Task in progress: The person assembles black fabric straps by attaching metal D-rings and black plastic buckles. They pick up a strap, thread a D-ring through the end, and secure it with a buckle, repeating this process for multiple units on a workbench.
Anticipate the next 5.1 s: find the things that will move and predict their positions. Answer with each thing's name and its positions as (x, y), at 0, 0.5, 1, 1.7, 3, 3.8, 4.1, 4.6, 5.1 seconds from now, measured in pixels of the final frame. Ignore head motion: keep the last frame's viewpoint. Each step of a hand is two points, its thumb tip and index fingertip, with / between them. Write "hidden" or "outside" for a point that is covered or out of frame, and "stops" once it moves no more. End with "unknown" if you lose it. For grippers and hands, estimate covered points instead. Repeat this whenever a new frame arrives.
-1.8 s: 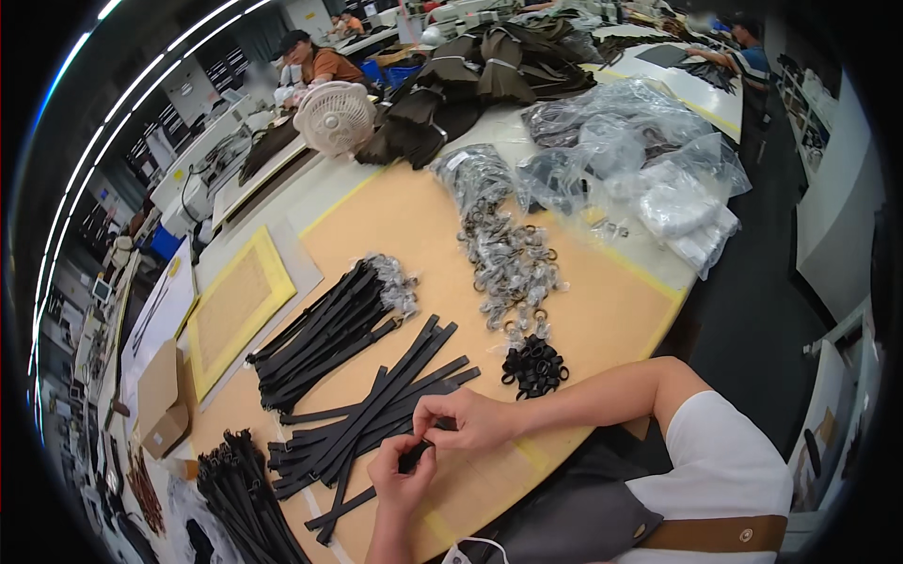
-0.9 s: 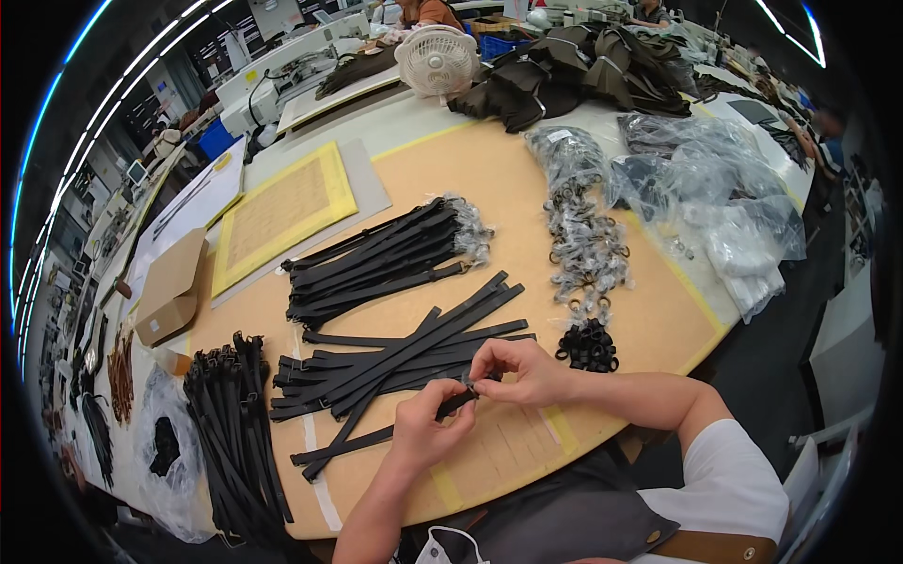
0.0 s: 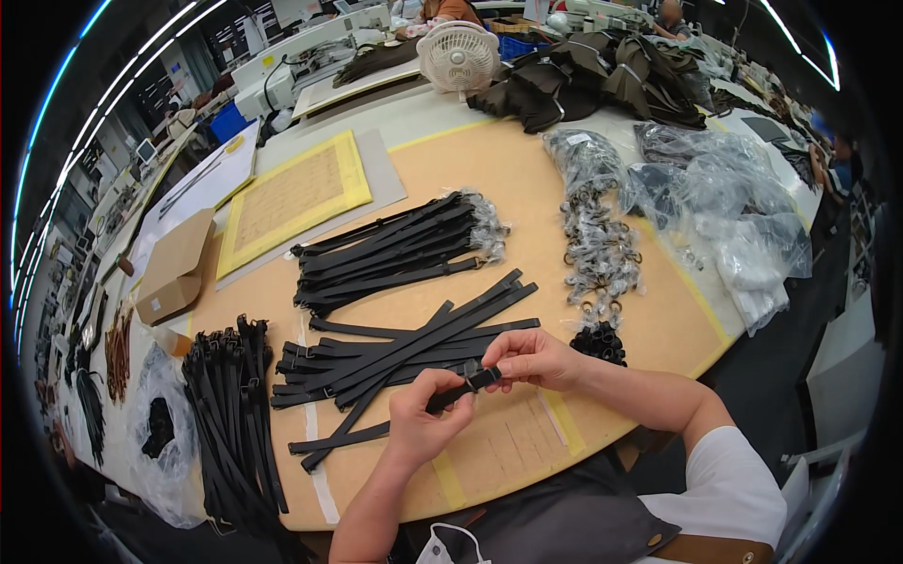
plastic-wrapped metal ring clasp: (474, 381) (478, 386) (494, 398) (492, 403) (503, 401) (532, 413) (531, 414) hidden hidden
left hand: (471, 396)/(458, 385) (474, 399)/(463, 390) (483, 409)/(479, 397) (488, 410)/(477, 396) (483, 411)/(476, 398) (486, 414)/(481, 402) (492, 414)/(485, 400) (505, 419)/(496, 399) (503, 428)/(495, 405)
right hand: (502, 366)/(484, 360) (503, 375)/(483, 372) (494, 396)/(482, 395) (490, 399)/(495, 405) (488, 401)/(496, 406) (489, 404)/(495, 408) (489, 406)/(495, 415) (501, 409)/(499, 419) (495, 417)/(503, 425)

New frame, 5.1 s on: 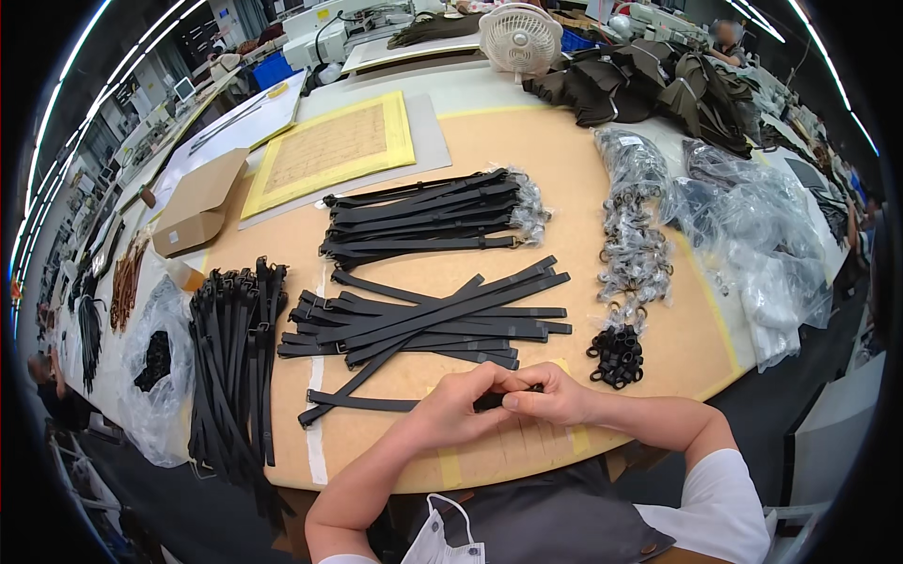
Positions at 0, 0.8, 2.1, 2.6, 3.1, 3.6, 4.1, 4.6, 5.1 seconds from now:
black strap with buckle: (415, 406) (416, 408) (451, 367) (434, 214) hidden hidden hidden hidden hidden
left hand: (516, 413)/(512, 388) (515, 413)/(515, 384) (378, 396)/(364, 371) (365, 239)/(345, 212) (371, 257)/(337, 210) (369, 262)/(334, 215) (415, 327)/(410, 311) (430, 331)/(421, 315) (446, 325)/(440, 312)
right hand: (510, 400)/(515, 410) (512, 398)/(497, 400) (564, 333)/(576, 340) (526, 202)/(533, 180) (505, 235)/(513, 186) (516, 235)/(521, 181) (528, 268)/(536, 213) (508, 439)/(499, 393) (518, 434)/(508, 413)

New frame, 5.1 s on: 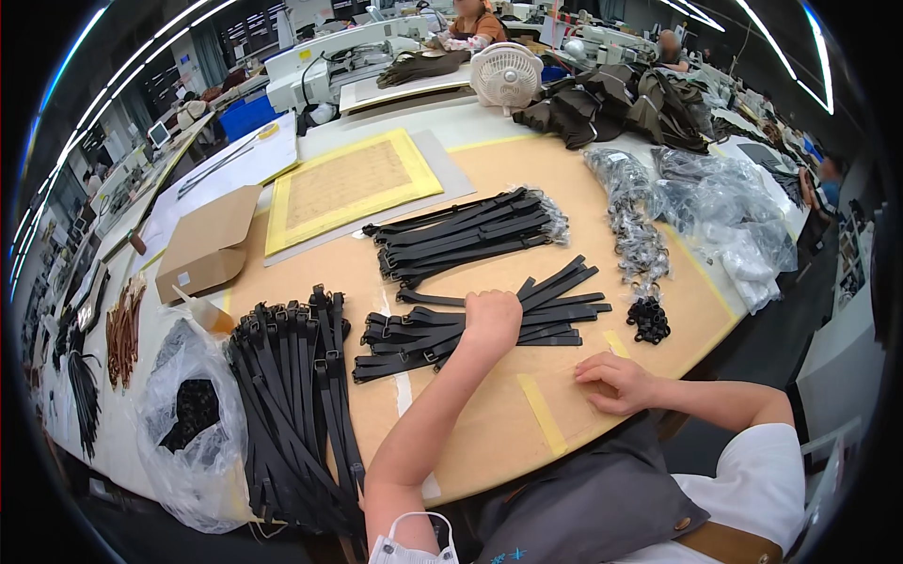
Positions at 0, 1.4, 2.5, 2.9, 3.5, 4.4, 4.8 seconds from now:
left hand: (507, 325)/(500, 315) (522, 429)/(517, 417) (457, 475)/(455, 475) (469, 458)/(466, 459) (471, 451)/(469, 452) stops
right hand: (593, 397)/(584, 379) (596, 428)/(594, 424) (600, 420)/(596, 419) (603, 401)/(596, 402) (599, 396)/(598, 397) stops

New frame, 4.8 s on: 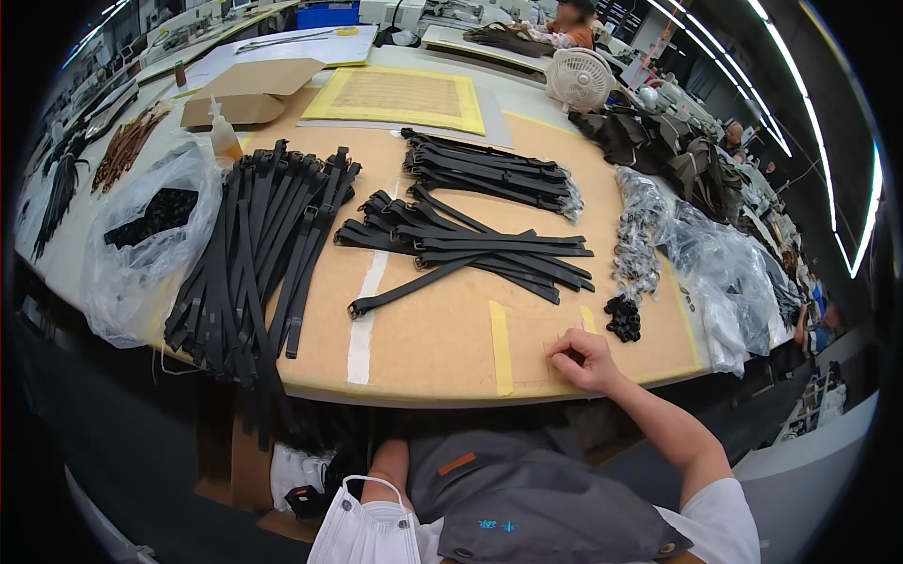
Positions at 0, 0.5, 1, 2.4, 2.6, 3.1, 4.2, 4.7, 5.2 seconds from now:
black strap with buckle: (446, 268) (446, 268) (446, 268) (559, 293) (547, 295) (538, 293) (518, 276) (513, 262) (527, 244)
small black keeper loop: hidden hidden hidden hidden hidden hidden (581, 279) (567, 256) (576, 254)
left hand: (403, 389)/(399, 390) (404, 390)/(400, 391) (402, 390)/(397, 392) (398, 403)/(404, 374) (348, 356)/(376, 360) (448, 310)/(443, 323) (554, 282)/(552, 266) (539, 268)/(536, 254) (543, 271)/(546, 255)
right hand: (558, 358)/(556, 357) (557, 357)/(555, 357) (556, 364)/(555, 364) (468, 349)/(464, 333) (492, 327)/(483, 303) (560, 322)/(554, 314) (585, 289)/(585, 287) (576, 259)/(571, 248) (583, 262)/(580, 234)

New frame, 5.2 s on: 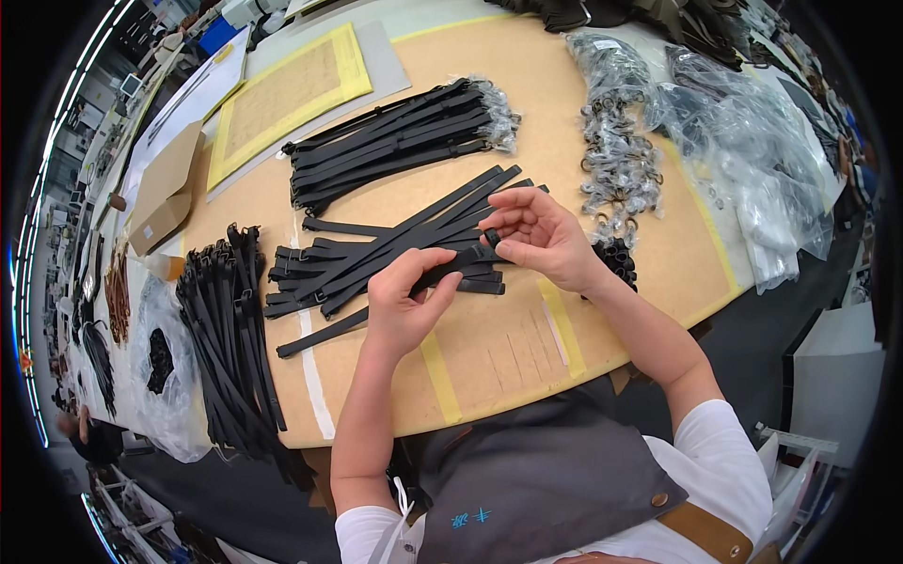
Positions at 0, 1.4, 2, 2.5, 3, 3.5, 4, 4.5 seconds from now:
black strap with buckle: (374, 309) (386, 322) (388, 316) (388, 316) (389, 316) (380, 329) stops
small black keeper loop: (491, 238) (480, 266) (478, 272) hidden hidden hidden hidden hidden
plastic-wrapped metal ring clasp: hidden hidden hidden hidden (588, 193) (534, 208) (476, 276) (492, 243)
plastic-wrapped metal ring clasp: hidden hidden hidden hidden hidden (527, 226) (459, 307) (469, 333)
left hand: (454, 277)/(448, 257) (481, 282)/(476, 253) (471, 293)/(473, 266) (482, 290)/(478, 268) (482, 291)/(478, 268) (466, 276)/(455, 249) (462, 281)/(453, 277) (477, 316)/(465, 289)
right hand: (502, 249)/(491, 203) (478, 273)/(476, 256) (491, 258)/(496, 261) (599, 204)/(606, 188) (599, 195)/(607, 186) (538, 220)/(546, 217) (473, 297)/(487, 294) (496, 245)/(488, 248)

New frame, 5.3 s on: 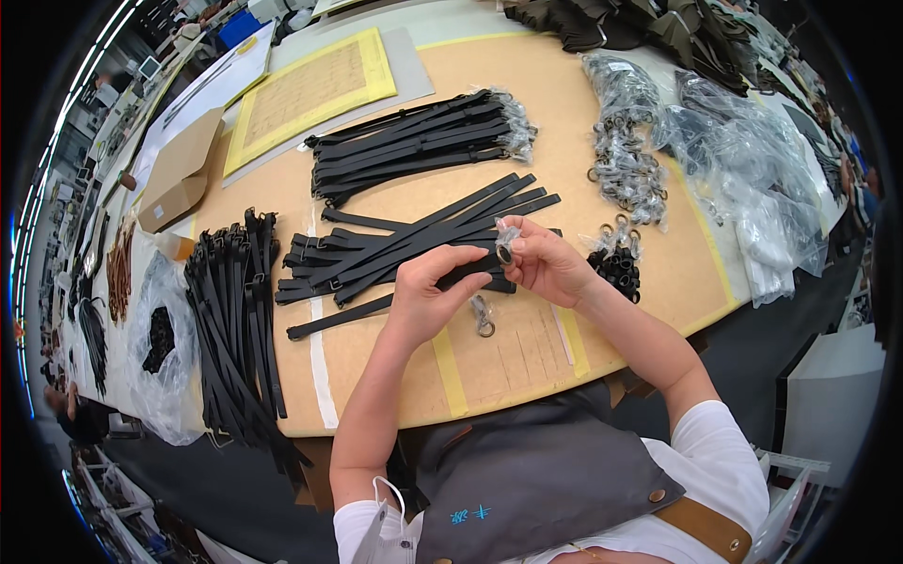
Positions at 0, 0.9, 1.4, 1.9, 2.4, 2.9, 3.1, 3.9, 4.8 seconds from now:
black strap with buckle: (395, 299) (393, 309) (397, 311) (404, 308) (400, 311) (399, 307) (402, 307) (408, 314) (403, 322)
plastic-wrapped metal ring clasp: (505, 244) (488, 269) (494, 286) (494, 297) (496, 292) (499, 283) (499, 286) (500, 297) (499, 297)
left hand: (486, 281)/(481, 254) (479, 280)/(475, 262) (484, 295)/(479, 279) (488, 301)/(492, 286) (488, 302)/(483, 283) (489, 296)/(487, 277) (496, 297)/(494, 273) (502, 304)/(492, 283) (489, 308)/(484, 293)
right hand: (516, 241)/(503, 225) (507, 269)/(497, 253) (511, 272)/(499, 268) (494, 295)/(493, 293) (496, 287)/(498, 294) (504, 275)/(500, 285) (507, 275)/(500, 284) (502, 294)/(504, 301) (502, 296)/(507, 303)

